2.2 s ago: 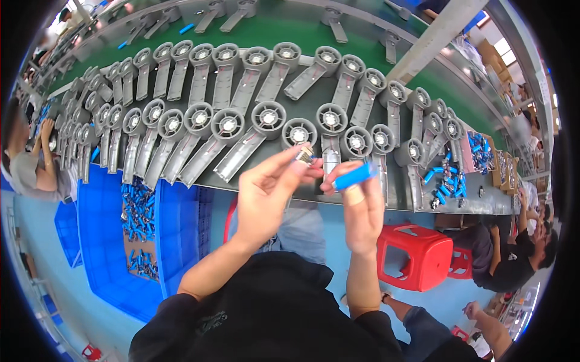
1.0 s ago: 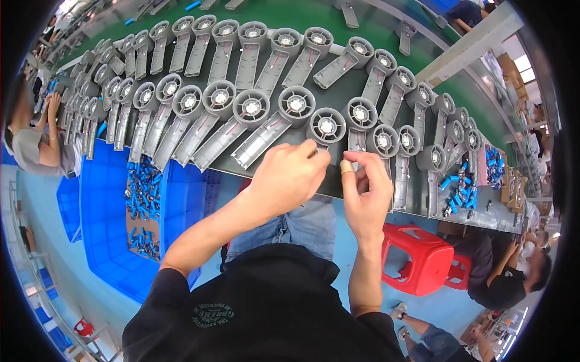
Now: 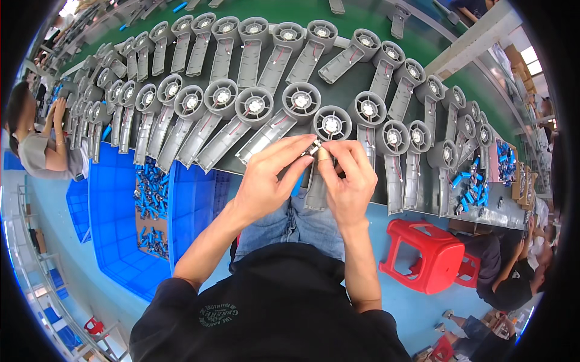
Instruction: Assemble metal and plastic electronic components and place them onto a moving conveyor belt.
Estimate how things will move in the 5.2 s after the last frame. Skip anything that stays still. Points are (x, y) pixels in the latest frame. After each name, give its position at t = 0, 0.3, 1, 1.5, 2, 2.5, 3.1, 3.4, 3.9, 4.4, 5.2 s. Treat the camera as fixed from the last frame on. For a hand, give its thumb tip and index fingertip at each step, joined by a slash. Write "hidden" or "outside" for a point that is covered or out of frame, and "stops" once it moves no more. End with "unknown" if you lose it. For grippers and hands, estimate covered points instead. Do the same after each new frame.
grey plastic fan housing: (324, 152) (323, 152) (324, 152) (323, 151) (324, 156) (333, 150) outside outside outside stops
blue battery with circuit board: (299, 179) (297, 183) (297, 185) (296, 181) (296, 185) (300, 170) (285, 5) outside stops
grey plastic fan housing: hidden hidden hidden hidden hidden hidden (129, 17) (129, 17) (129, 17) (123, 21) (224, 47)
grey plastic fan housing: hidden hidden hidden hidden hidden hidden outside outside outside (172, 6) (409, 30)
left hand: (305, 159)/(312, 137) (300, 158)/(311, 138) (300, 159)/(313, 138) (299, 159)/(314, 138) (300, 157)/(314, 140) (301, 149)/(317, 129) outside outside (118, 38)/(111, 33) (121, 38)/(115, 41) (192, 145)/(201, 84)
right hand: (324, 153)/(327, 146) (322, 154)/(325, 149) (321, 153)/(326, 149) (323, 151)/(327, 145) (322, 150)/(326, 144) (332, 193)/(338, 199) (324, 4)/(332, 17) (325, 7)/(339, 20) outside/(228, 8) (163, 17)/(168, 20) (406, 32)/(412, 47)

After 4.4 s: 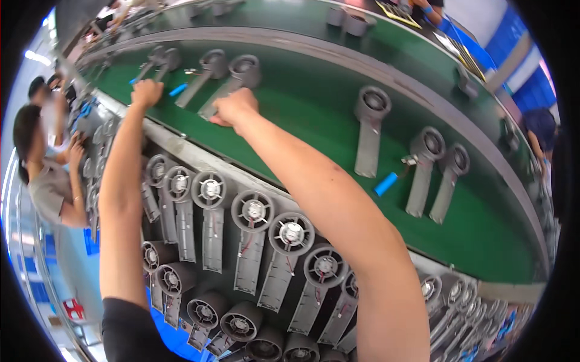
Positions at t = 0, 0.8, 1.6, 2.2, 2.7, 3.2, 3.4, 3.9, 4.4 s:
grey plastic fan housing: (166, 65) outside (365, 361) outside outside outside stops
grey plastic fan housing: (233, 84) (493, 208) (467, 166) (467, 166) (467, 166) (467, 166) (467, 166) (467, 166) hidden
blue battery with circuit board: hidden hidden (449, 353) outside outside outside outside outside outside
left hand: (161, 86)/(154, 86) outside outside outside outside outside outside outside outside
right hand: (218, 101)/(224, 106) (489, 207)/(486, 223) (445, 361)/outside outside outside outside stops

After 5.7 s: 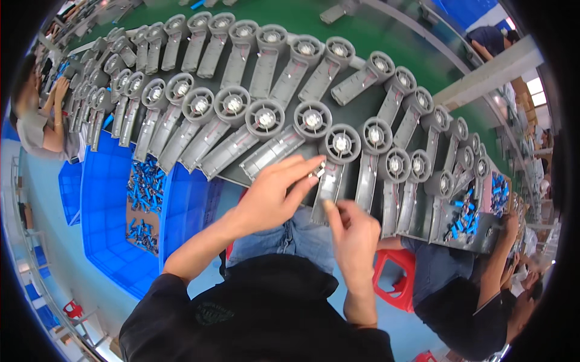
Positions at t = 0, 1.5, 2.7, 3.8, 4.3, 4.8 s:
grey plastic fan housing: (334, 167) (394, 28) (394, 28) (394, 28) (394, 28) hidden
blue battery with circuit board: (318, 171) (370, 21) (370, 21) (370, 21) (370, 21) hidden
grey plastic fan housing: hidden outside (320, 160) (334, 170) stops
blue battery with circuit board: hidden hidden (451, 229) (282, 219) (293, 196) (300, 179)
left hand: (309, 180)/(321, 158) (143, 17)/(139, 22) (299, 211)/(302, 200) (290, 204)/(292, 177) (325, 182)/(335, 173) (320, 172)/(324, 158)
right hand: (333, 204)/(338, 203) (439, 106)/(441, 117) (451, 235)/(455, 236) (362, 184)/(361, 171) (347, 185)/(350, 174) (332, 173)/(336, 166)

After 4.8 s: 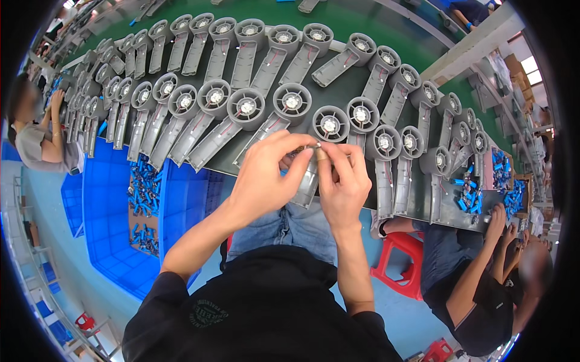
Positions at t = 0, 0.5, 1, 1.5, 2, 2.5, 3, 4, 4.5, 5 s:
grey plastic fan housing: (320, 151) (317, 157) (318, 160) (320, 157) (320, 159) (322, 159) (357, 108) outside outside outside
blue battery with circuit board: (288, 163) (295, 181) (299, 179) (303, 179) (303, 180) (305, 179) (315, 132) outside stops
grey plastic fan housing: hidden hidden hidden hidden hidden hidden hidden (135, 8) (129, 16) (123, 6)
grey plastic fan housing: hidden hidden hidden hidden hidden hidden hidden (188, 1) (179, 5) outside
left hand: (307, 154)/(311, 140) (303, 161)/(313, 141) (305, 166)/(315, 148) (300, 168)/(310, 148) (300, 166)/(311, 147) (301, 164)/(310, 145) (318, 80)/(331, 81) (138, 21)/(129, 20) (125, 33)/(115, 31) (119, 21)/(116, 18)
right hand: (321, 155)/(324, 148) (323, 159)/(322, 150) (326, 162)/(325, 154) (319, 159)/(322, 154) (320, 158)/(323, 151) (326, 160)/(331, 153) (366, 151)/(365, 163) outside/(341, 3) (166, 5)/(172, 13) outside

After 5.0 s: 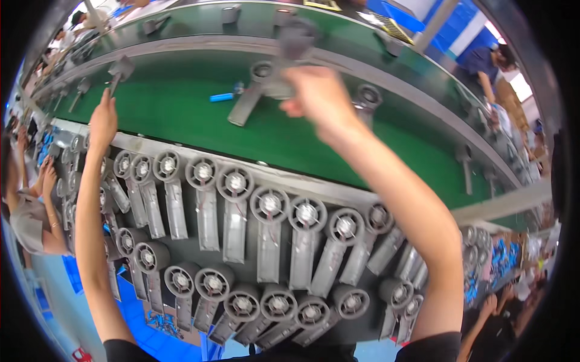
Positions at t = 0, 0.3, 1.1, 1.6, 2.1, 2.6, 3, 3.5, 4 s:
grey plastic fan housing: (118, 75) (161, 188) (367, 324) (379, 336) stops
grey plastic fan housing: (291, 54) (447, 137) (479, 257) (479, 257) (479, 257) (479, 257) (479, 257) (479, 257) hidden
blue battery with circuit board: hidden hidden (464, 309) (477, 287) (485, 281) (458, 295) (440, 335) (338, 355) hidden
left hand: (114, 97)/(110, 89) (128, 266)/(121, 225) (340, 341)/(350, 333) (337, 349)/(342, 342) (366, 349)/(372, 346) (357, 345)/(362, 341) (388, 356)/(404, 352) (338, 358)/(352, 348) (355, 329)/(355, 327)
right hand: (292, 73)/(290, 81) (437, 139)/(434, 150) (468, 302)/(469, 299) (481, 290)/(481, 284) (491, 288)/(490, 279) (463, 294)/(466, 292) (456, 336)/(447, 325) (376, 335)/(376, 329) (361, 324)/(364, 321)

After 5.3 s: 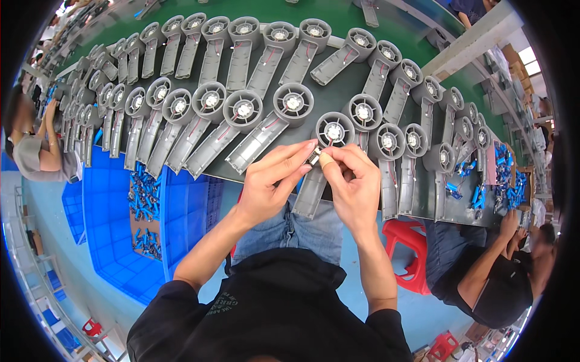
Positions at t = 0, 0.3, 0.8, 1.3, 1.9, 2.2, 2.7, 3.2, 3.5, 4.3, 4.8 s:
grey plastic fan housing: (324, 158) (323, 158) (318, 159) (323, 155) outside outside outside outside outside outside hidden
blue battery with circuit board: (305, 174) (303, 176) (300, 179) (302, 178) outside (219, 2) outside hidden hidden hidden hidden
grey plastic fan housing: hidden hidden hidden hidden hidden outside outside (302, 56) (316, 168) (344, 143) (344, 143)
blue battery with circuit board: hidden hidden hidden hidden hidden hidden hidden (452, 189) (452, 189) (412, 210) (268, 157)
left hand: (305, 170)/(315, 147) (302, 168)/(313, 146) (299, 165)/(312, 148) (302, 159)/(313, 142) outside outside outside (256, 98)/(276, 48) (297, 207)/(301, 164) (357, 212)/(373, 168) (286, 174)/(294, 159)
right hand: (322, 160)/(323, 153) (324, 160)/(324, 152) (324, 158)/(327, 152) (321, 188)/(330, 194) outside outside/(244, 1) outside/(343, 5) (476, 188)/(476, 190) (454, 194)/(462, 190) (434, 188)/(443, 169) (337, 187)/(338, 178)

